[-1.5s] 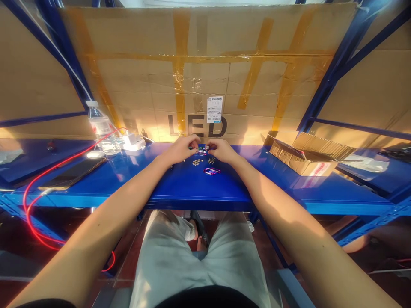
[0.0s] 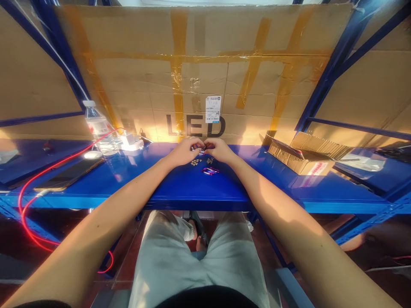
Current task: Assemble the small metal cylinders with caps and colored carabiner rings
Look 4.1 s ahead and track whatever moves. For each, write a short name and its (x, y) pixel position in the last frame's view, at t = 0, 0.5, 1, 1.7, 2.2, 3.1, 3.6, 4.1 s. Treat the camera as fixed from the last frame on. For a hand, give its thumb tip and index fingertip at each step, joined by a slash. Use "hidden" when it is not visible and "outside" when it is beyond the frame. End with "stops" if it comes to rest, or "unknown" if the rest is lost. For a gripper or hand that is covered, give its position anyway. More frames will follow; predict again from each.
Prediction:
purple metal cylinder: hidden hidden hidden hidden hidden (197, 146) (182, 138) (183, 139)
small metal cap: hidden hidden hidden hidden hidden hidden (211, 159) (210, 150)
left hand: (199, 149)/(204, 148) (183, 162)/(188, 159) (181, 163)/(186, 162) (181, 161)/(185, 162) (200, 148)/(204, 148) (201, 144)/(199, 143) (182, 129)/(178, 130) (186, 132)/(183, 131)
right hand: (206, 153)/(203, 150) (213, 153)/(215, 148) (212, 154)/(209, 151) (211, 154)/(209, 150) (206, 153)/(202, 150) (198, 151)/(202, 144) (213, 161)/(213, 160) (208, 151)/(211, 151)

